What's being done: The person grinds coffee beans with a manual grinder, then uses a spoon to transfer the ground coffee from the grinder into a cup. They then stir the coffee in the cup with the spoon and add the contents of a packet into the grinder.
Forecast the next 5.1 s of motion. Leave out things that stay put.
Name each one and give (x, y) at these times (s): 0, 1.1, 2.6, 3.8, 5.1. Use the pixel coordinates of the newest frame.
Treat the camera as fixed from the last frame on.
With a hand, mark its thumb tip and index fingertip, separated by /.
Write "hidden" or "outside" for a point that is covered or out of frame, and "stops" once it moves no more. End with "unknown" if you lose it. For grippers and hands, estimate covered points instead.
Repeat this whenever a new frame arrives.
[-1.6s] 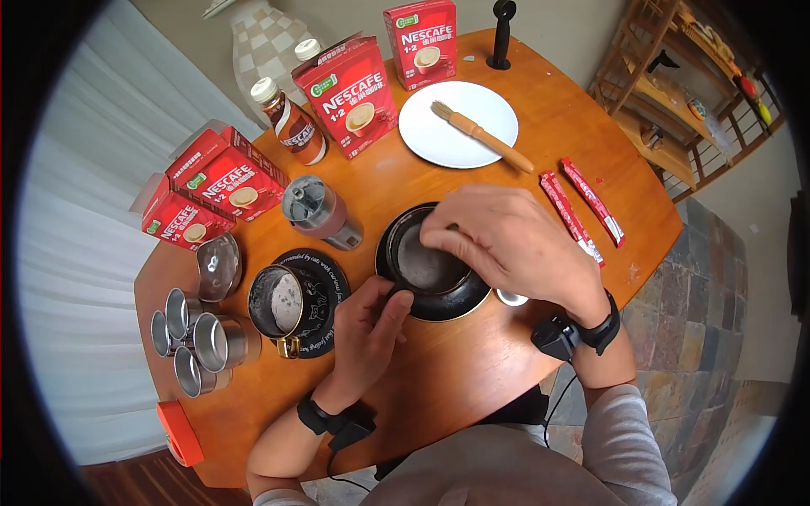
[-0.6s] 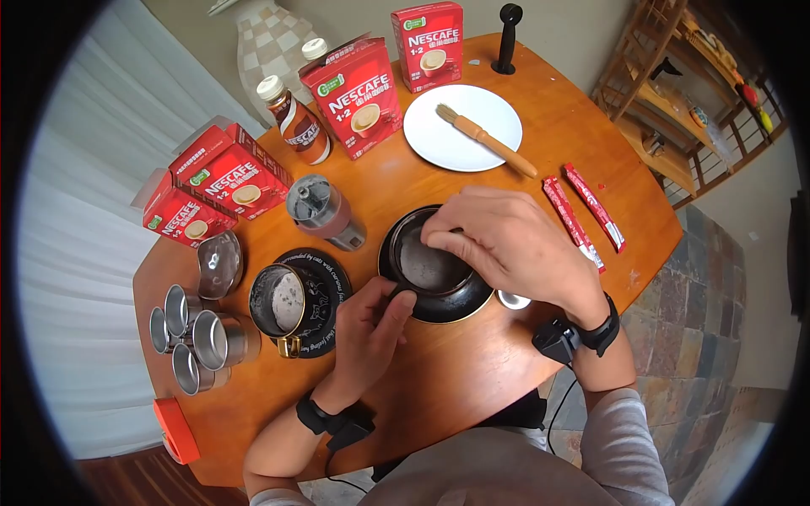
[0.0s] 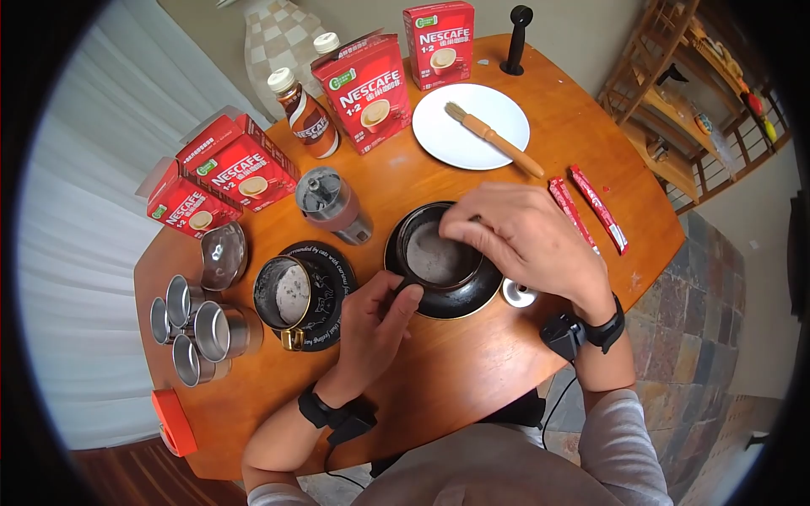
right hand: (451, 230)/(455, 223) (463, 241)/(465, 237) (452, 246)/(452, 244) (467, 245)/(472, 236) (450, 257)/(450, 249)

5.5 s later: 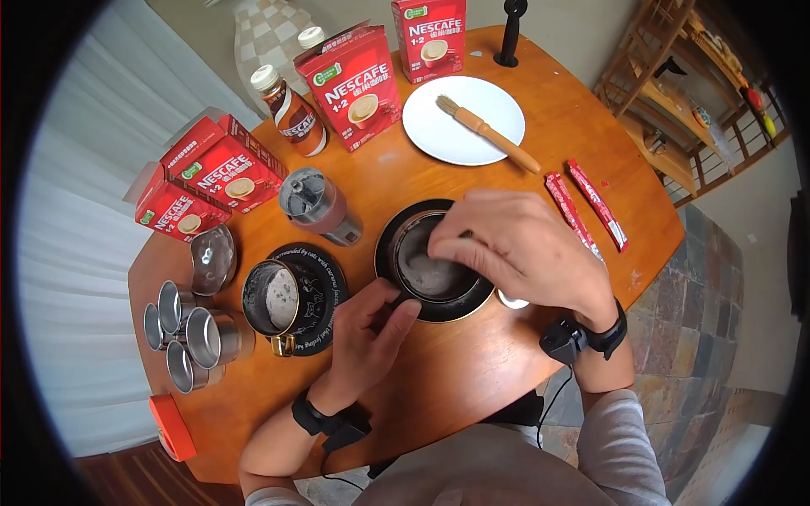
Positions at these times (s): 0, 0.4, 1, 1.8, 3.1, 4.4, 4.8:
right hand: (442, 253)/(444, 245) (446, 258)/(451, 250) (446, 252)/(450, 244) (437, 291)/(445, 282) (432, 244)/(437, 235) (433, 245)/(440, 233) (431, 271)/(434, 262)

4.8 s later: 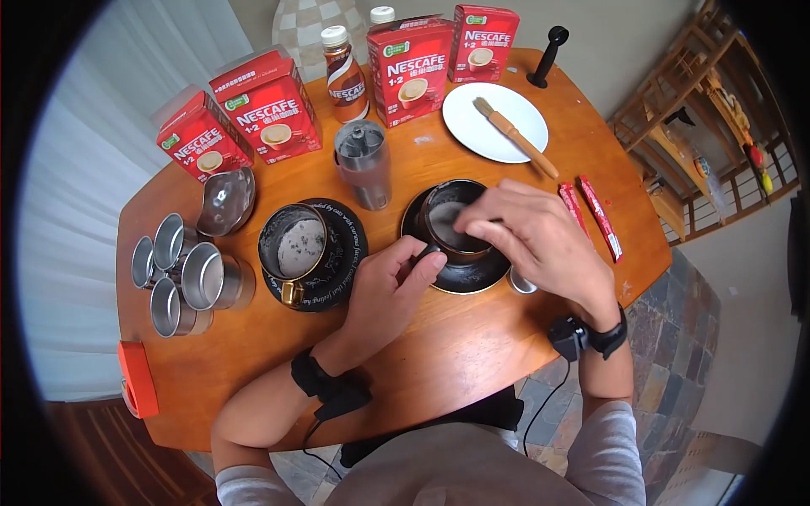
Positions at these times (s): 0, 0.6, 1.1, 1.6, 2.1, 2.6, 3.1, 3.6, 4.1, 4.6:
small spoon with black handle: hidden hidden (471, 244) (472, 244) (473, 243) (477, 246) (481, 248) (485, 251) (498, 246) (491, 217)
black cup with black handle: (459, 224) (462, 224) (460, 223) (461, 223) (460, 223) (460, 223) (465, 226) (476, 237) (474, 234) (467, 228)
left hand: (435, 258)/(431, 270) (434, 259)/(431, 270) (435, 259)/(431, 271) (437, 258)/(427, 270) (437, 257)/(429, 271) (434, 259)/(430, 271) (437, 263)/(431, 274) (446, 277)/(434, 277) (447, 275)/(433, 278) (445, 268)/(433, 274)
right hand: (473, 230)/(473, 226) (482, 218)/(483, 214) (480, 231)/(481, 226) (481, 219)/(479, 214) (484, 230)/(484, 225) (481, 221)/(485, 217) (489, 221)/(494, 213) (500, 257)/(509, 252) (515, 225)/(497, 239) (549, 192)/(522, 203)

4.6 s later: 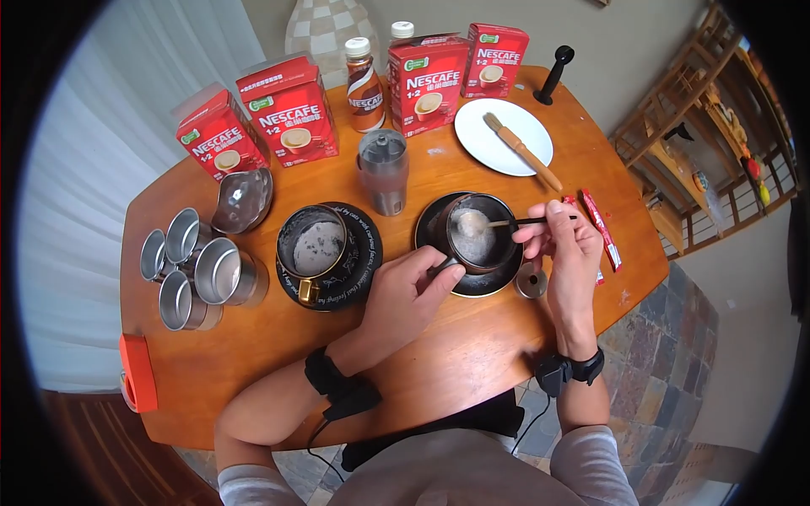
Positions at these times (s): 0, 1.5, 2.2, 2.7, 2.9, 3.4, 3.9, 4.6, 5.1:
small spoon with black handle: (501, 224) (481, 191) hidden hidden hidden hidden hidden hidden hidden
right hand: (555, 202)/(530, 211) (541, 184)/(517, 185) (505, 242)/(509, 235) (503, 233)/(498, 226) (497, 247)/(489, 240) (502, 230)/(496, 227) (507, 239)/(502, 236) (505, 246)/(496, 242) (510, 227)/(507, 225)

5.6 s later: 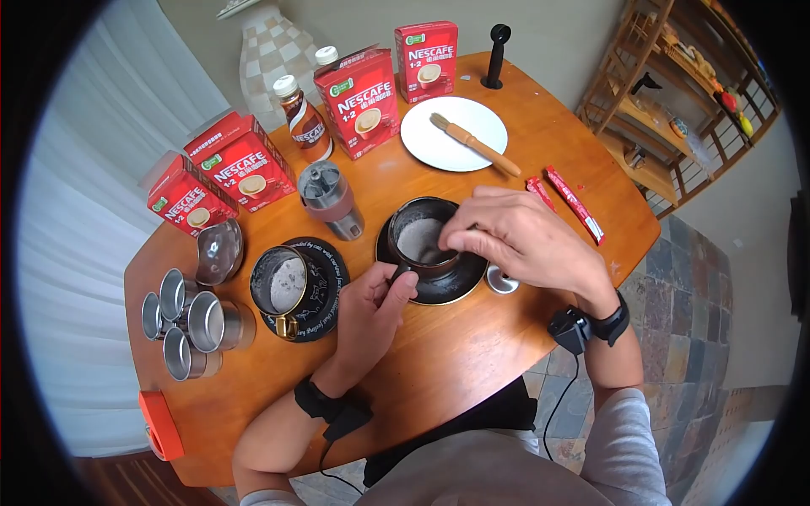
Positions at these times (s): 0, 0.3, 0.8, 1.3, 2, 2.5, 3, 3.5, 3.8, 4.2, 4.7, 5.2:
small spoon with black handle: (439, 250) (435, 242) hidden hidden hidden hidden (435, 219) (442, 226) (432, 231) (438, 217) (463, 201) (262, 274)
black cup with black handle: (426, 238) (425, 238) (425, 244) (425, 259) (428, 262) (429, 264) (430, 263) (432, 253) (430, 243) stops
right hand: (451, 239)/(453, 235) (452, 235)/(455, 230) (450, 234)/(449, 227) (450, 257)/(447, 236) (446, 260)/(440, 234) (447, 258)/(443, 235) (446, 235)/(450, 226) (447, 233)/(458, 226) (440, 204)/(439, 225) (461, 173)/(450, 198) (499, 155)/(483, 174) (282, 255)/(277, 257)

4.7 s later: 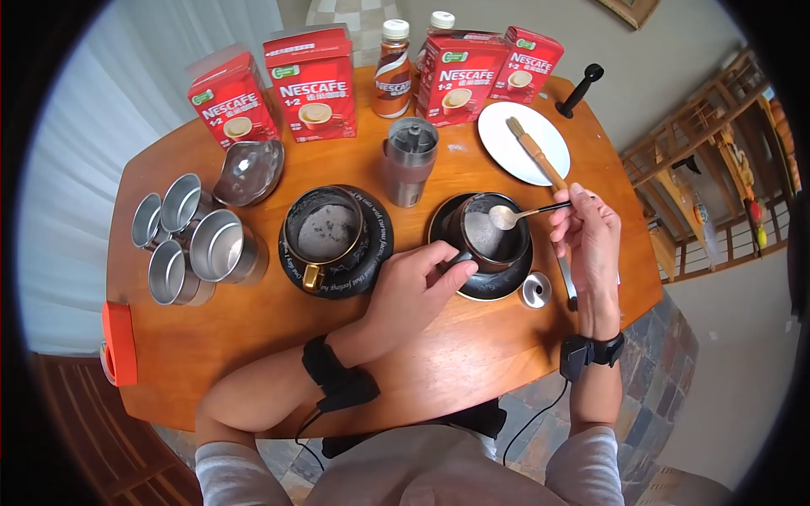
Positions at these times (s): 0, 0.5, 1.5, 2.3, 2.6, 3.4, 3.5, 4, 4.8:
small spoon with black handle: (532, 211) (331, 212) (496, 235) (503, 214) (506, 239) (503, 212) (503, 233) (502, 212) (507, 239)
left hand: (466, 269)/(457, 271) (464, 270)/(456, 254) (463, 267)/(456, 272) stops
right hand: (579, 184)/(558, 195) (370, 200)/(360, 200) (514, 217)/(505, 222) (519, 204)/(508, 208) (515, 214)/(507, 226) (520, 201)/(510, 211) (518, 207)/(507, 217) (517, 206)/(508, 214) (518, 215)/(510, 225)

